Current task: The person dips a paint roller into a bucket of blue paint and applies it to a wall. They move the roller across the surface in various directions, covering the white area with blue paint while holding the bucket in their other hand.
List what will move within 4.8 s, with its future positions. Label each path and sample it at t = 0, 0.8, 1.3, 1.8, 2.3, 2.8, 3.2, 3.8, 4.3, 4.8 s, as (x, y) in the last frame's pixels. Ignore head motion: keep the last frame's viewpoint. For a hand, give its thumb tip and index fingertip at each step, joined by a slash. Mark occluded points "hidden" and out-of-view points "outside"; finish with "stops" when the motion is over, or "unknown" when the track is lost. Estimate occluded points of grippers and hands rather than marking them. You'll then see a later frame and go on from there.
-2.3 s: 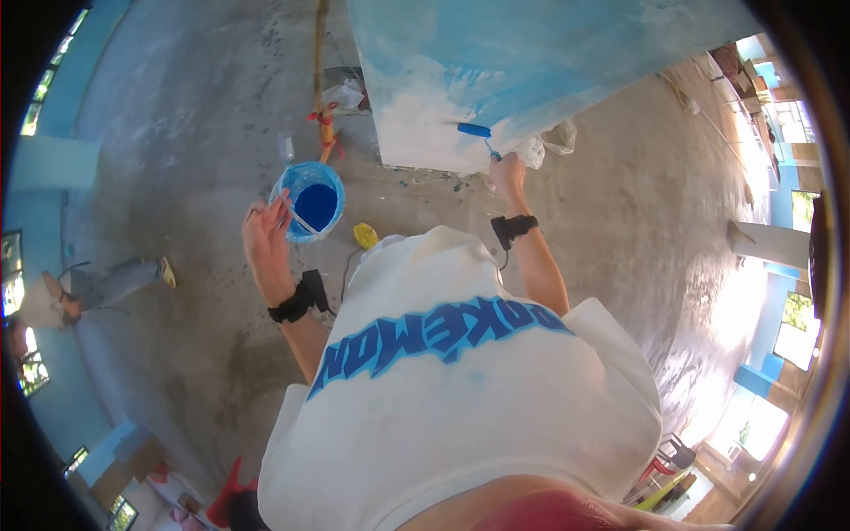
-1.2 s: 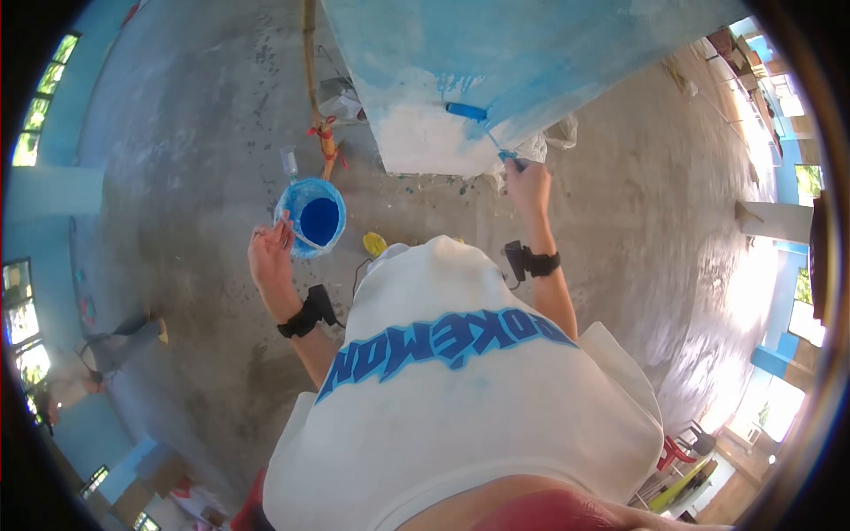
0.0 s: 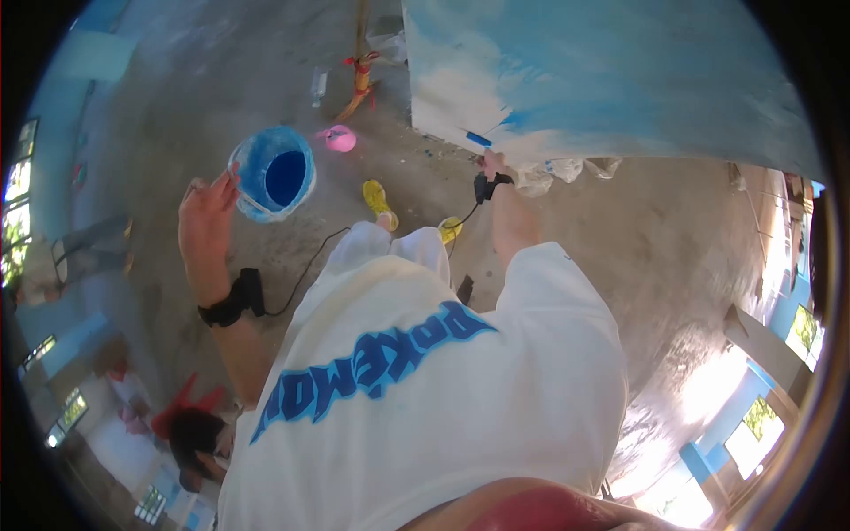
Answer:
small blue paint roller: (483, 145) (706, 220) (649, 185) (546, 142) (671, 162) (520, 124) (590, 135) (470, 146) (453, 123) (619, 150)
blue paint bucket: (272, 174) (289, 175) (291, 169) (281, 171) (271, 168) (268, 167) (276, 168) (280, 166) (281, 161) (289, 169)
left hand: (203, 186)/(207, 194) (211, 174)/(220, 178) (215, 170)/(220, 179) (225, 174)/(221, 180) (231, 168)/(231, 177) (221, 174)/(220, 179) (223, 174)/(221, 177) (220, 174)/(225, 181) (224, 171)/(225, 177) (229, 167)/(231, 172)
right hand: (489, 145)/(487, 146) (729, 325)/(722, 293) (689, 263)/(676, 234) (571, 183)/(562, 169) (717, 298)/(705, 253) (567, 176)/(552, 157) (656, 221)/(635, 191) (482, 152)/(475, 155) (458, 122)/(455, 123) (678, 234)/(661, 216)

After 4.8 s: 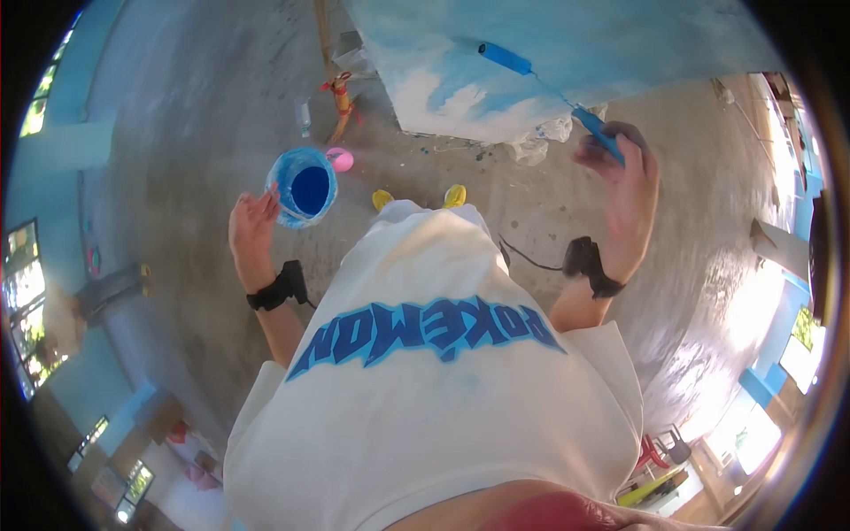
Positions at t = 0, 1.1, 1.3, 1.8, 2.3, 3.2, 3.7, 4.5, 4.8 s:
small blue paint roller: (551, 89) (504, 70) (545, 71) (437, 93) (612, 120) (532, 112) (531, 123) (621, 124) (561, 113)
right hand: (626, 139)/(607, 130) (584, 117)/(565, 111) (647, 154)/(623, 141) (501, 118)/(485, 117) (674, 226)/(660, 207) (591, 150)/(578, 142) (552, 146)/(548, 142) (671, 206)/(658, 189) (604, 165)/(595, 152)

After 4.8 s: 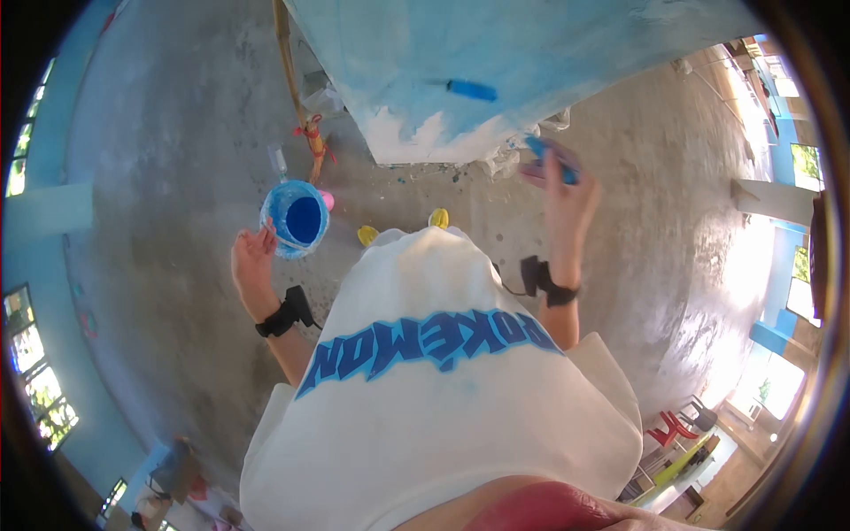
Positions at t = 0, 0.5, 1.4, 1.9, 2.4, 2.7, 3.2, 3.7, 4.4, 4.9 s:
small blue paint roller: (510, 117) (444, 131) (387, 99) (397, 123) (434, 120) (406, 139) (488, 131) (451, 142) (557, 110) (596, 119)
blue paint bucket: (295, 218) (291, 218) (276, 229) (273, 238) (277, 226) (279, 221) (290, 221) stops
left hand: (245, 233)/(249, 236) (244, 235)/(250, 238) (241, 248)/(246, 247) (239, 254)/(246, 253) (242, 247)/(245, 247) (238, 240)/(242, 239) (241, 235)/(248, 236) (243, 239)/(250, 244) (241, 236)/(245, 233) (241, 234)/(246, 238)
right hand: (554, 152)/(546, 143) (463, 140)/(460, 140) (408, 106)/(409, 102) (407, 123)/(407, 122) (466, 131)/(464, 126) (425, 141)/(424, 139) (524, 162)/(527, 160) (458, 152)/(460, 149) (612, 157)/(611, 157) (622, 203)/(620, 204)

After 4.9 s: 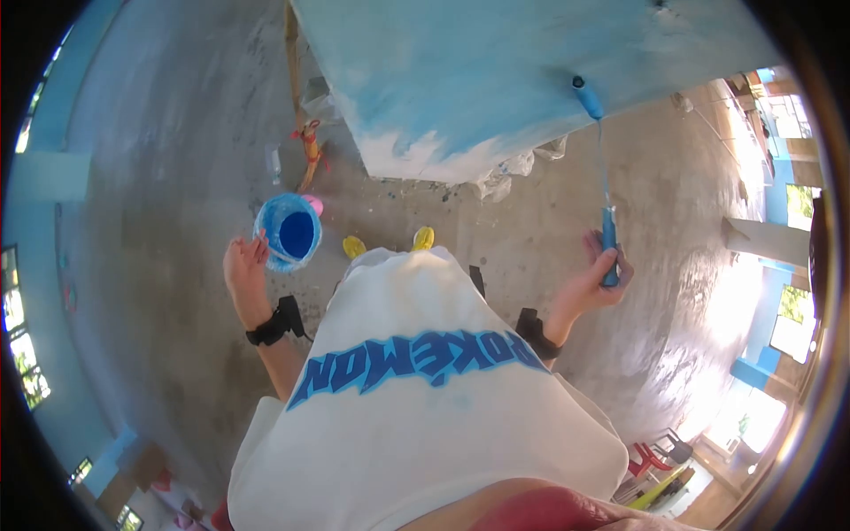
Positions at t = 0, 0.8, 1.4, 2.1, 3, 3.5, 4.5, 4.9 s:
small blue paint roller: (602, 166) (655, 136) (536, 147) (566, 130) (533, 170) (654, 139) (524, 190) (527, 182)
blue paint bucket: (288, 231) (290, 221) (286, 236) (286, 227) (300, 214) (289, 219) stops
left hand: (240, 238)/(244, 243) (232, 229)/(239, 232) (229, 247)/(236, 246) (232, 240)/(236, 244) (240, 219)/(241, 222) stops
right hand: (617, 248)/(615, 249) (605, 205)/(599, 199) (514, 196)/(514, 212) (528, 177)/(525, 191) (517, 214)/(518, 225) (601, 172)/(596, 190) (519, 235)/(521, 243) (533, 219)/(535, 237)

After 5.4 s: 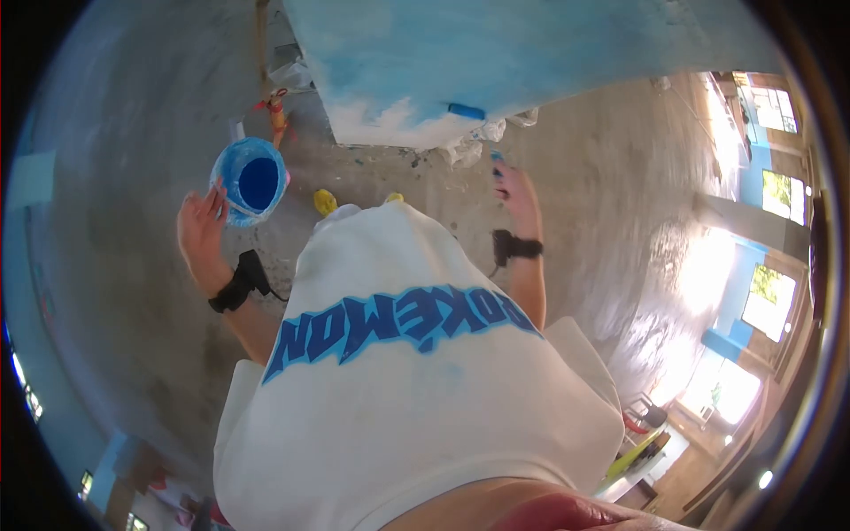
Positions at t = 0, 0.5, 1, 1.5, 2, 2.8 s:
small blue paint roller: (481, 135) (471, 139) (477, 143) (443, 132) (525, 119) (484, 106)
blue paint bucket: (248, 181) (249, 184) (250, 179) (236, 191) (243, 187) (236, 200)
left hand: (196, 196)/(198, 202) (200, 192)/(204, 196) (200, 204)/(197, 203) (187, 210)/(192, 214) (189, 213)/(195, 214) (193, 230)/(196, 224)
right hand: (498, 161)/(500, 171) (483, 165)/(485, 175) (492, 169)/(490, 181) (451, 141)/(452, 145) (553, 159)/(542, 168) (497, 126)/(496, 138)

